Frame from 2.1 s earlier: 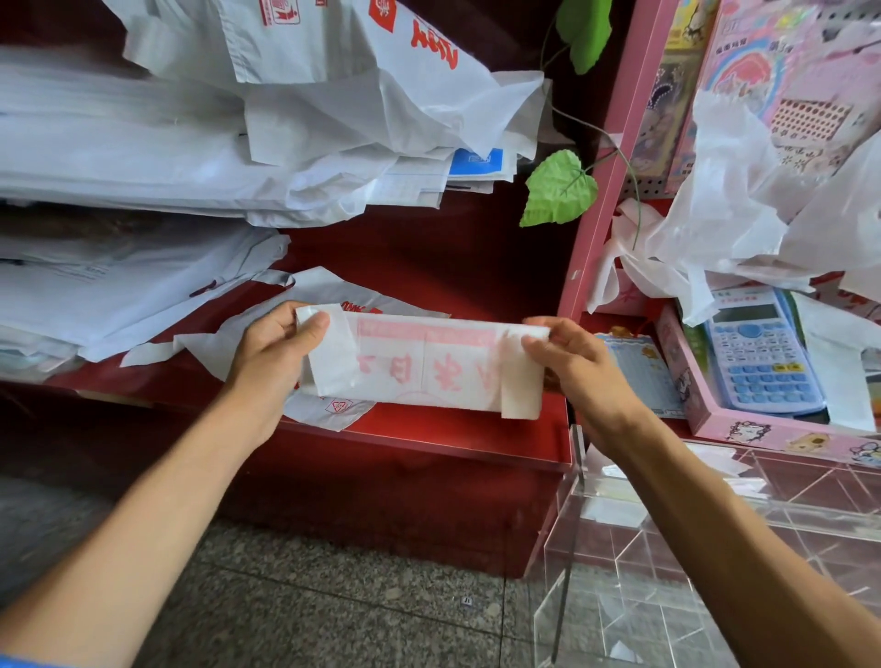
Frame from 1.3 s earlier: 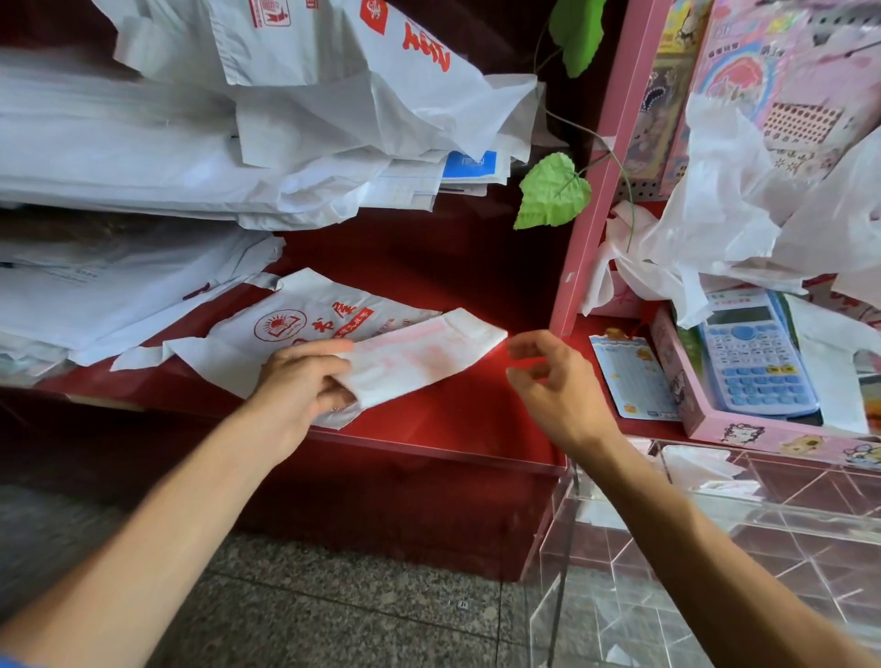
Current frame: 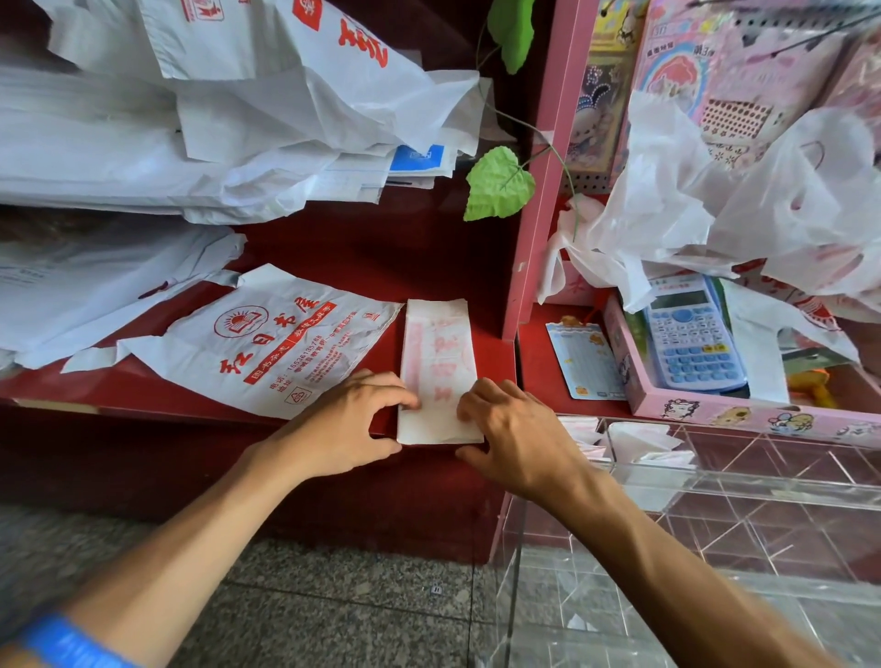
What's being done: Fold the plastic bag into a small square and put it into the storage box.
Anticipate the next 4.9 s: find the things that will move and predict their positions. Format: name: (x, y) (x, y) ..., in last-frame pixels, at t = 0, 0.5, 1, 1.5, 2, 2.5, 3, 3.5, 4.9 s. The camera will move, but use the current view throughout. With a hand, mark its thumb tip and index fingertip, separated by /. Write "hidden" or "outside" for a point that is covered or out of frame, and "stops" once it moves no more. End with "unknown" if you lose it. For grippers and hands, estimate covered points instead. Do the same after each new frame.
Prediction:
folded white plastic bag with red print: (439, 372) (435, 363) (434, 367) (433, 365) (427, 366) (429, 379) (428, 379) (431, 381) (434, 412)
left hand: (404, 444)/(421, 403) (409, 410)/(417, 392) (401, 385)/(391, 408) (400, 375)/(382, 406) (386, 376)/(375, 388) (404, 434)/(409, 389) (393, 387)/(397, 357) (417, 434)/(413, 387) (449, 433)/(456, 381)
right hand: (457, 450)/(463, 417) (454, 411)/(464, 417) (465, 385)/(474, 400) (460, 378)/(479, 398) (443, 400)/(454, 381) (438, 435)/(448, 400) (464, 393)/(466, 373) (431, 443)/(439, 397) (451, 441)/(458, 403)

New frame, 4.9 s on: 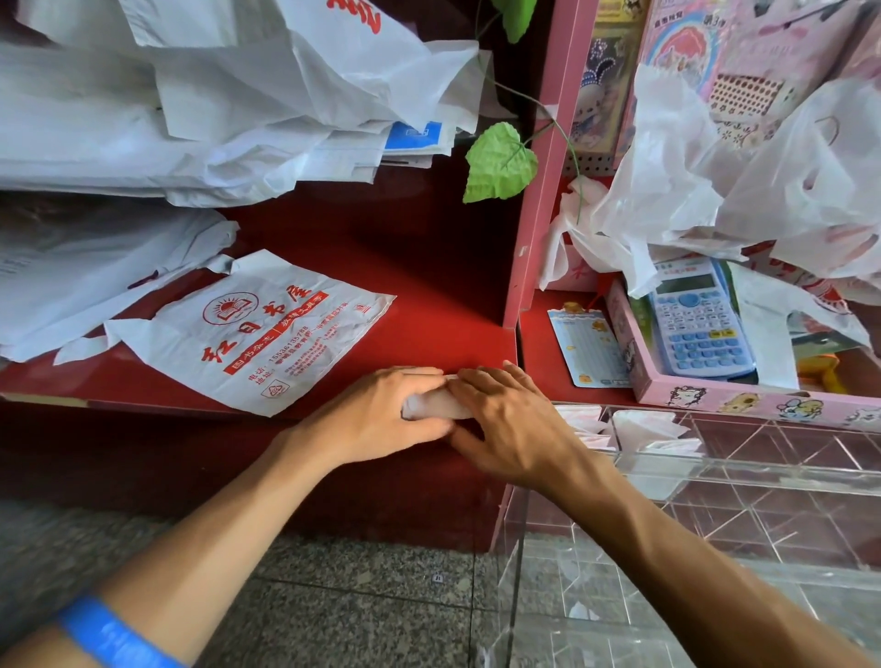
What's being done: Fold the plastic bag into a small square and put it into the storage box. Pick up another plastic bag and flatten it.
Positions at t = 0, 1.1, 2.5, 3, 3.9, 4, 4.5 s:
folded white plastic bag with red print: (434, 402) (765, 399) (729, 451) stops
white plastic bag with red logo: (251, 331) (251, 331) (251, 331) (279, 321) (378, 362) (381, 353) (373, 347)
left hand: (449, 423)/(456, 370) (639, 425)/(657, 412) (514, 394)/(522, 379) (348, 406)/(317, 359) (349, 415)/(349, 366) (334, 462)/(345, 378) (275, 398)/(295, 394)
right hand: (451, 431)/(457, 392) (826, 381)/(815, 373) (601, 405)/(594, 407) (440, 420)/(431, 408) (412, 422)/(418, 392) (408, 445)/(415, 389) (452, 404)/(458, 402)

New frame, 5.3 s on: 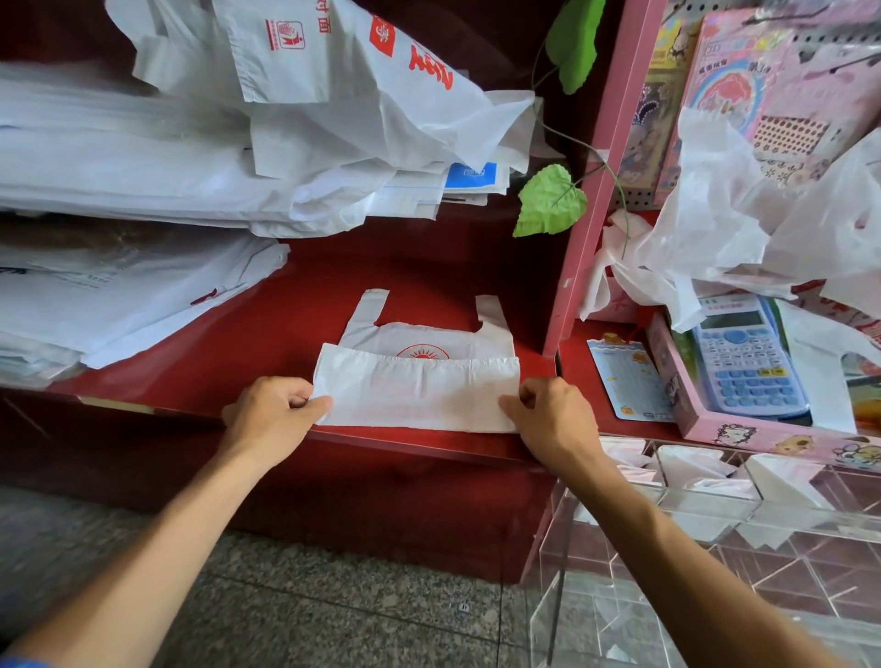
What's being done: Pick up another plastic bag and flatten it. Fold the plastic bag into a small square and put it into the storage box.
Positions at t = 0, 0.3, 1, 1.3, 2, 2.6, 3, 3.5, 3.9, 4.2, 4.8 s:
white plastic bag with red logo: (420, 376) (419, 382) (421, 383) (422, 388) (420, 388) (418, 396) (414, 386) (422, 389) (425, 399) (433, 400) (428, 415)
left hand: (328, 398)/(291, 419) (325, 396)/(300, 414) (331, 397)/(306, 398) (344, 397)/(316, 401) (419, 453)/(404, 376) (319, 439)/(350, 415) (324, 393)/(327, 382) (332, 400)/(337, 378) (352, 408)/(364, 399) (434, 430)/(447, 402) (356, 459)/(384, 387)
right hand: (500, 393)/(525, 417) (490, 399)/(528, 427) (515, 411)/(521, 411) (508, 391)/(518, 368) (450, 421)/(469, 371) (488, 432)/(484, 414) (506, 399)/(517, 394) (523, 397)/(512, 382) (514, 423)/(485, 384) (469, 423)/(459, 372) (468, 428)/(478, 378)

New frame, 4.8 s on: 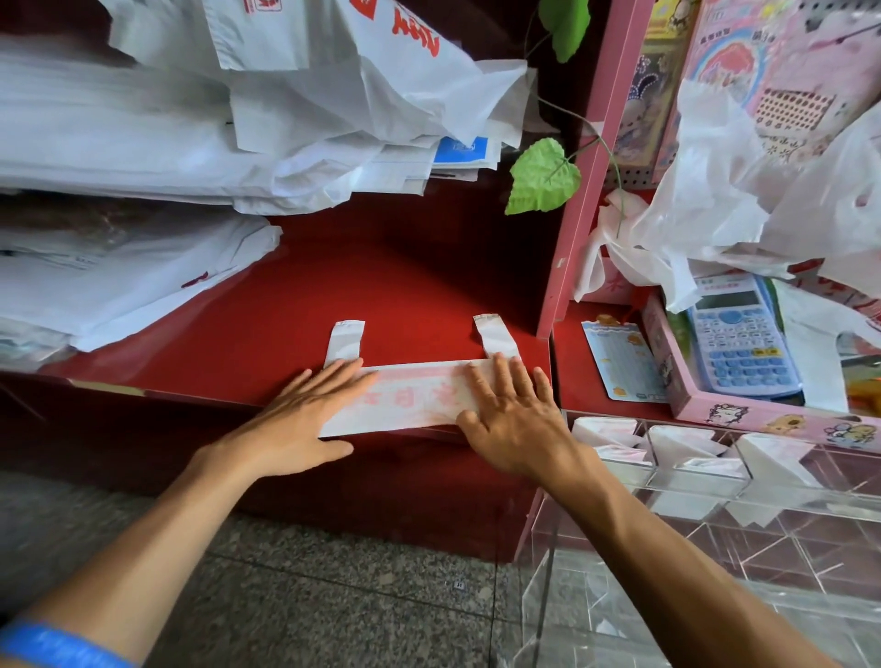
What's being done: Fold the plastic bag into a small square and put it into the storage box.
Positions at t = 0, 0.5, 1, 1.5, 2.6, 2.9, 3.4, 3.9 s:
white plastic bag with red logo: (417, 395) (411, 407) (408, 362) (407, 375) (369, 344) (372, 348) (427, 358) (423, 360)
left hand: (348, 440)/(375, 368) (301, 409)/(341, 397) (324, 379)/(302, 339) (315, 391)/(329, 377) (364, 388)/(347, 417) (397, 426)/(383, 388) (386, 412)/(405, 392) (392, 396)/(389, 412)
right hand: (459, 409)/(471, 359) (503, 418)/(491, 400) (510, 382)/(513, 358) (501, 385)/(494, 376) (464, 368)/(464, 350) (424, 461)/(418, 394) (437, 424)/(432, 418) (447, 379)/(469, 404)

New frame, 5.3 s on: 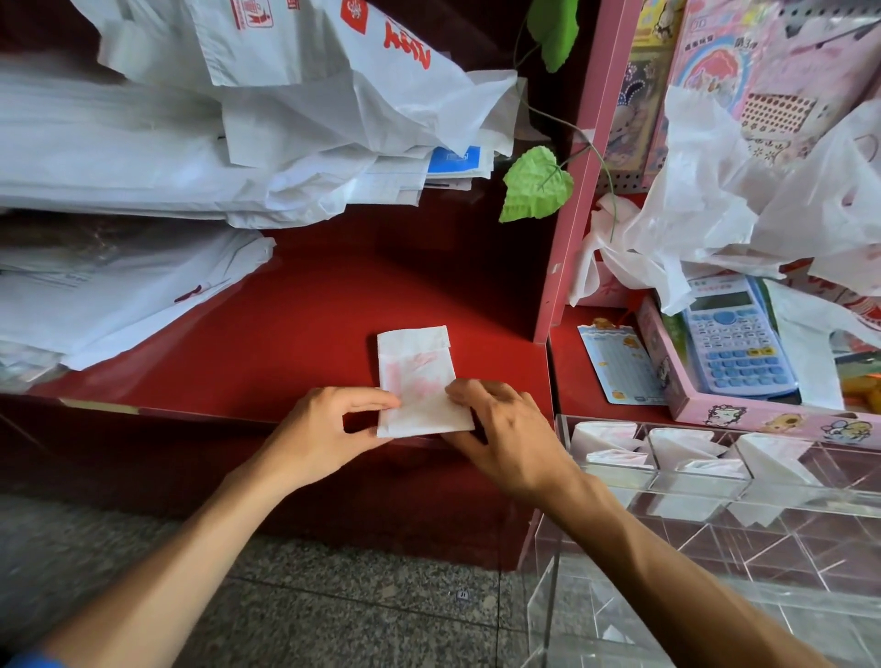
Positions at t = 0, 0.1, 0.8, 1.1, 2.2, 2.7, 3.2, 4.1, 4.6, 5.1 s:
white plastic bag with red logo: (420, 383) (418, 377) (424, 381) (419, 382) (434, 395) (445, 401) (438, 421) (866, 440) outside outside
left hand: (387, 433)/(399, 400) (383, 422)/(396, 400) (397, 416)/(402, 375) (414, 440)/(406, 406) (392, 406)/(388, 370) (441, 427)/(422, 369) (420, 440)/(437, 379) (634, 449)/(638, 432) (628, 446)/(634, 440) (628, 443)/(633, 436)
right hand: (444, 428)/(449, 387) (449, 419)/(454, 386) (462, 396)/(451, 385) (442, 418)/(440, 389) (460, 398)/(476, 359) (452, 418)/(439, 367) (458, 444)/(445, 402) (771, 425)/(769, 411) outside/(846, 427) (810, 446)/(802, 445)

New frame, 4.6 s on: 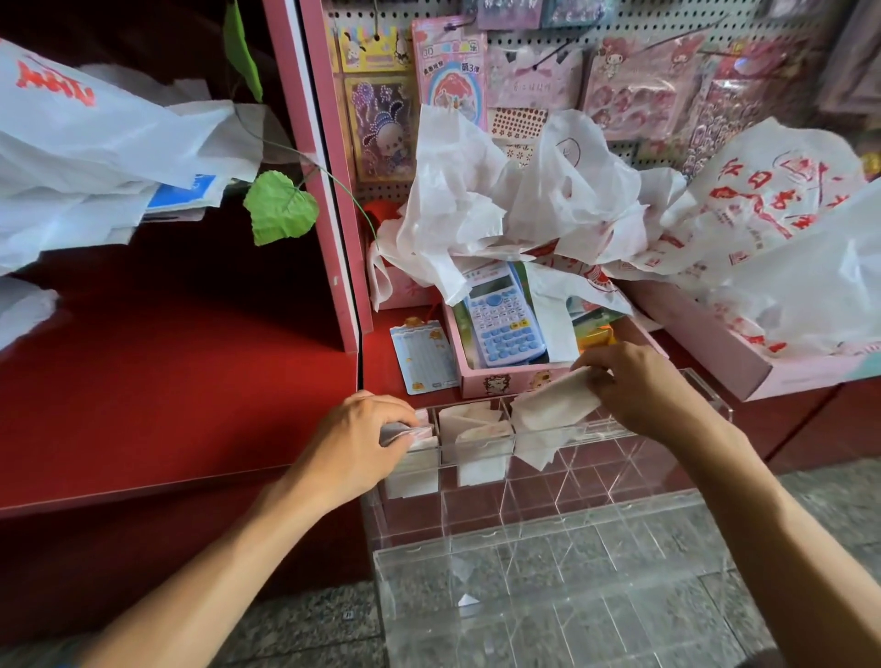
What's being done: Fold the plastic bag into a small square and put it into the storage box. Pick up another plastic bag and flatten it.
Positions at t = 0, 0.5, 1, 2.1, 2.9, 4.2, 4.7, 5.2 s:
white plastic bag with red logo: (556, 402) (537, 419) (485, 435) stops
crumpled white plastic bag: (445, 202) (445, 202) (445, 202) (445, 202) (385, 218) (276, 366) (357, 386) (352, 395)
left hand: (412, 433)/(419, 426) (412, 430)/(419, 422) (395, 413)/(407, 400) (251, 427)/(249, 394) (254, 428)/(253, 409) (125, 352)/(160, 335) (221, 400)/(201, 355) (263, 430)/(242, 378)
right hand: (600, 376)/(573, 374) (552, 395)/(546, 396) (501, 381)/(498, 385) (430, 334)/(450, 288) (335, 416)/(314, 369) (405, 352)/(425, 303) (413, 325)/(403, 327) (420, 350)/(411, 348)

